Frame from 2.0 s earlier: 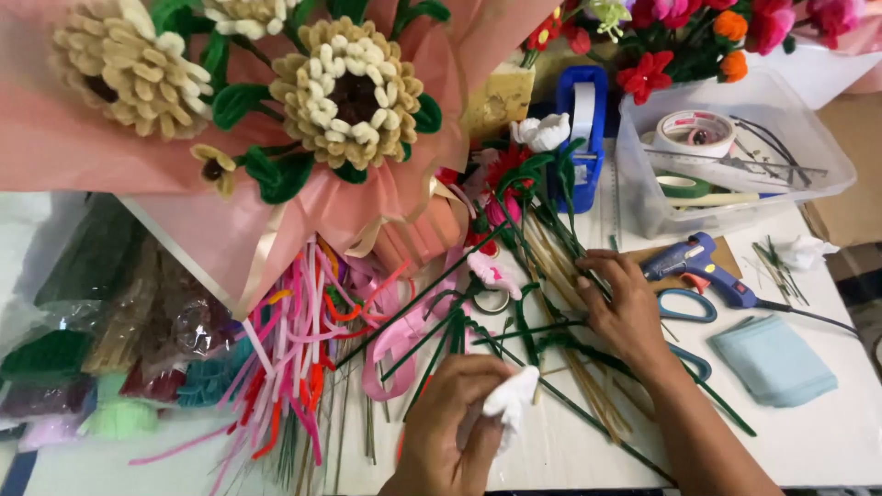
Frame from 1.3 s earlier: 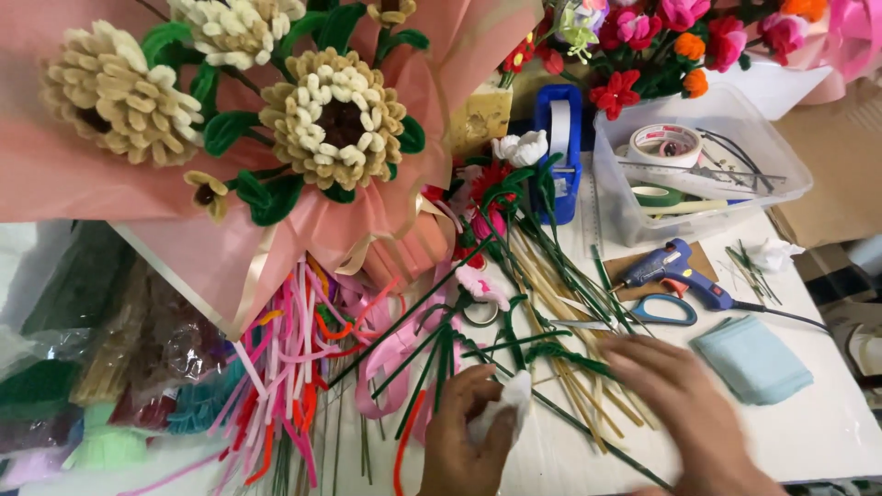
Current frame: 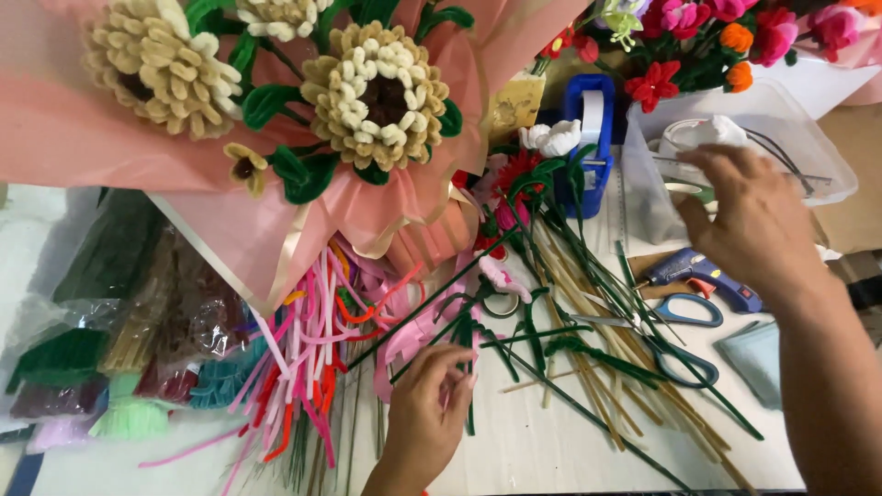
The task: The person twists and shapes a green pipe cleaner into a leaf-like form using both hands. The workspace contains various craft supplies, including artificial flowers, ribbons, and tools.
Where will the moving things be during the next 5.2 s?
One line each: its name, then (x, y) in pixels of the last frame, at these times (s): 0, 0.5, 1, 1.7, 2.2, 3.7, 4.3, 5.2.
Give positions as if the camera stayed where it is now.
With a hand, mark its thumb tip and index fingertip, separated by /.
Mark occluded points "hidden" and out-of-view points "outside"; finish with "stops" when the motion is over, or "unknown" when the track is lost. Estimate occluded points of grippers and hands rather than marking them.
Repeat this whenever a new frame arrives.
twisted bunch of green pipe cleaners: (462, 322) (485, 296) (465, 373) (521, 305) (528, 321) (528, 384) (531, 392) (538, 392)
long green wrapped stem stick: (593, 419) (593, 419) (603, 390) (614, 361) (653, 376) outside outside (769, 494)
light pink pipe cleaner flower with stem: (502, 278) (502, 280) (501, 276) (474, 254) (491, 279) (493, 290) stops
left hand: (469, 377)/(474, 354) (494, 311)/(474, 302) (496, 297)/(483, 278) (473, 276)/(457, 258) (517, 318)/(509, 283) (531, 377)/(533, 380) (534, 385)/(538, 387) (538, 384)/(543, 386)
right hand: (680, 196)/(682, 150) (561, 370)/(554, 352) (536, 372)/(546, 373) (595, 369)/(602, 363) (617, 370)/(611, 363) (557, 385)/(555, 396) (563, 405)/(569, 396) (580, 374)/(610, 375)

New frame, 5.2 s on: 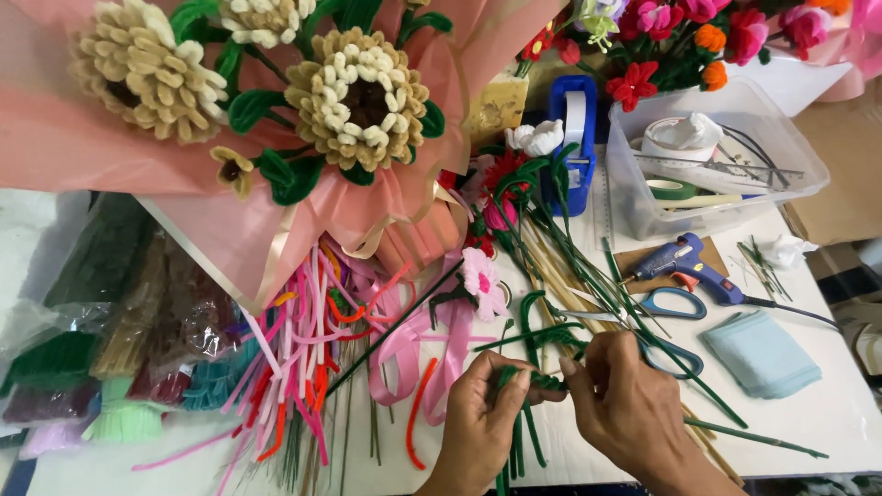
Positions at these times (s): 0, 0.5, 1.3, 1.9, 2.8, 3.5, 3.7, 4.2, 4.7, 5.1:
twisted bunch of green pipe cleaners: (526, 379) (534, 383) (545, 419) (511, 367) (513, 334) (486, 319) (480, 309) (501, 330) (535, 354) (536, 366)
long green wrapped stem stick: (696, 423) (719, 422) (597, 458) (566, 391) (576, 347) (607, 363) (632, 370) (538, 399) (597, 391) (633, 363)
left hand: (526, 371)/(532, 373) (537, 373)/(538, 381) (562, 419)/(565, 417) (506, 359)/(511, 340) (493, 331)/(492, 309) (457, 305)/(460, 295) (468, 307)/(473, 285) (448, 318)/(501, 299) (499, 341)/(524, 336) (521, 377)/(533, 357)
right hand: (568, 362)/(597, 362) (580, 367)/(584, 367) (574, 428)/(601, 454) (563, 399)/(553, 348) (563, 368)/(561, 360) (613, 376)/(617, 377) (611, 383)/(610, 384) (499, 407)/(516, 405) (571, 394)/(571, 394) (607, 381)/(610, 382)

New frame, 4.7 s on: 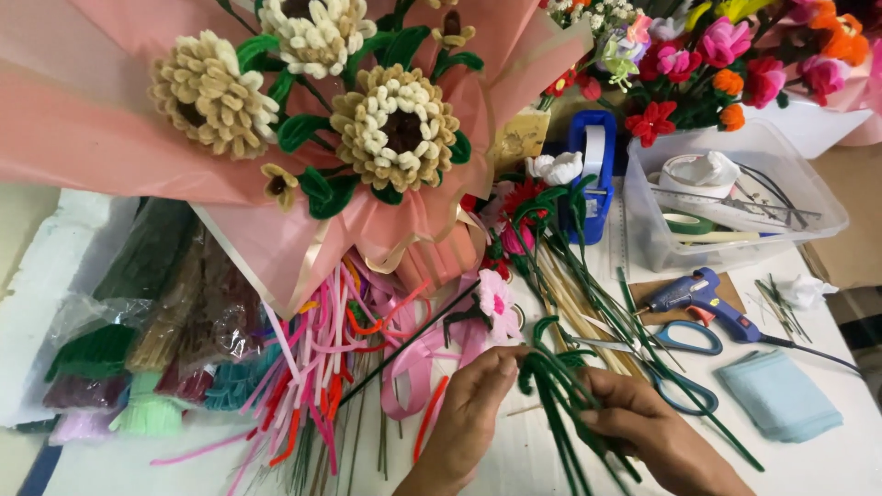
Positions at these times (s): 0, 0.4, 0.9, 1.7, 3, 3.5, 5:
twisted bunch of green pipe cleaners: (546, 375) (546, 387) (553, 373) (526, 354) (538, 378) (552, 397) (545, 386)
long green wrapped stem stick: (606, 416) (643, 391) (637, 354) (703, 456) (721, 448) (727, 431) (716, 416)
left hand: (511, 359)/(536, 357) (532, 396)/(544, 378) (545, 386)/(566, 394) (525, 362)/(511, 332) (538, 393)/(535, 373) (566, 407)/(561, 393) (557, 395)/(549, 385)
right hand: (580, 418)/(580, 418) (616, 407)/(620, 408) (618, 371)/(627, 383) (574, 389)/(564, 365) (565, 408)/(549, 364) (580, 386)/(609, 389) (575, 375)/(590, 358)

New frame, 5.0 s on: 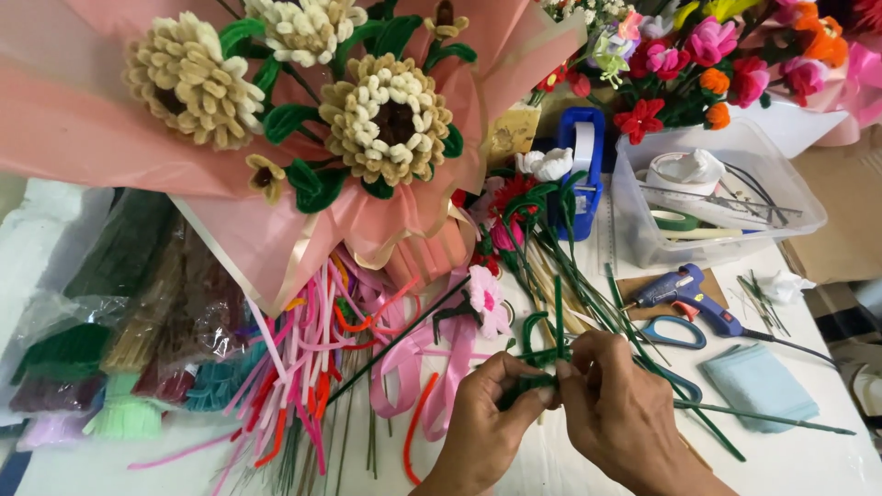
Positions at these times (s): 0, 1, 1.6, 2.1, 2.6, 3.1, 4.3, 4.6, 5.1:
twisted bunch of green pipe cleaners: (537, 380) (534, 371) (536, 359) (536, 364) (535, 368) (546, 363) (548, 362) (543, 362) (531, 354)
long green wrapped stem stick: (706, 408) (721, 437) (734, 401) (727, 408) (713, 437) (728, 423) (717, 451) (692, 428) (686, 437)
left hand: (550, 389)/(542, 380) (540, 374)/(534, 368) (533, 355)/(527, 356) (533, 361)/(527, 364) (533, 369)/(531, 364) (545, 365)/(536, 358) (546, 359)/(542, 353) (542, 362)/(540, 352) (532, 357)/(529, 349)
right hand: (567, 369)/(582, 352) (561, 422)/(556, 365) (595, 363)/(623, 358) (579, 379)/(572, 343) (573, 388)/(562, 378) (582, 389)/(575, 364) (583, 396)/(565, 361) (581, 366)/(578, 380) (571, 362)/(577, 377)

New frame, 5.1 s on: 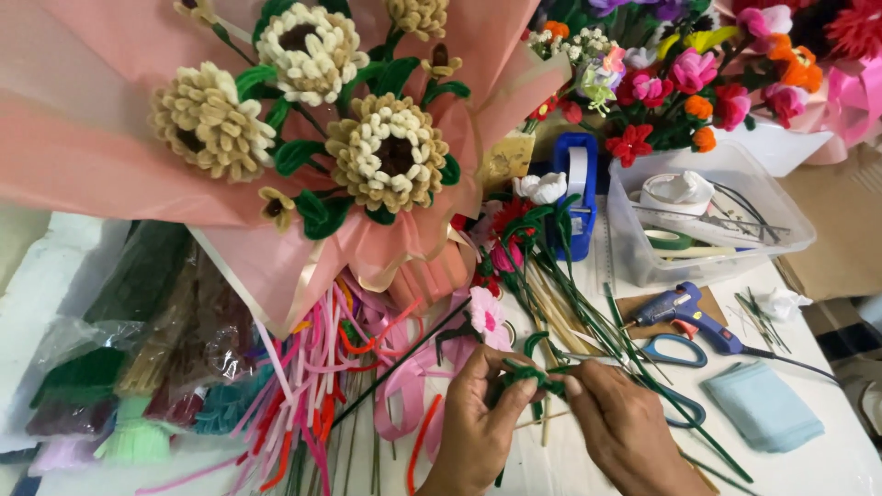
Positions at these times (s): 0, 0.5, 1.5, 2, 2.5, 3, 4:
twisted bunch of green pipe cleaners: (529, 376) (538, 398) (480, 370) (491, 360) (488, 352) (455, 324) (492, 352)
long green wrapped stem stick: (684, 457) (582, 424) (662, 473) (661, 463) (665, 467) (704, 431) hidden
left hand: (530, 379)/(527, 371) (549, 407)/(545, 393) (467, 366)/(468, 369) (500, 369)/(483, 355) (474, 342)/(479, 345) (437, 326)/(451, 325) (486, 356)/(490, 349)
right hand: (569, 383)/(575, 398) (583, 412)/(562, 409) (547, 409)/(557, 404) (558, 396)/(557, 391) (566, 400)/(552, 382) (603, 366)/(601, 366) (524, 359)/(532, 363)

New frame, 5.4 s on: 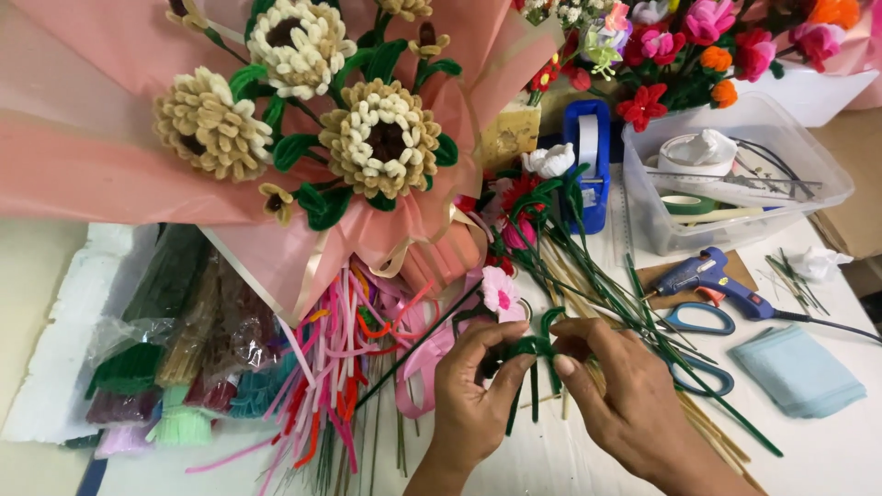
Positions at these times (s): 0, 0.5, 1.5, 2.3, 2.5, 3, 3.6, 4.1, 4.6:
twisted bunch of green pipe cleaners: (524, 349) (526, 350) (532, 358) (528, 351) (528, 353) (537, 359) (545, 367) (556, 367) (552, 368)
left hand: (529, 354)/(525, 328) (524, 349)/(528, 344) (524, 351)/(529, 349) (506, 339)/(507, 332) (503, 340)/(504, 334) (516, 338)/(521, 336) (553, 368)/(534, 329) (533, 386)/(536, 353) (541, 389)/(541, 354)
right hand: (560, 360)/(558, 337) (549, 355)/(552, 360) (555, 367)/(563, 384) (567, 376)/(577, 388) (580, 379)/(582, 397) (571, 390)/(577, 402) (557, 371)/(549, 361) (586, 339)/(591, 354) (577, 339)/(586, 356)

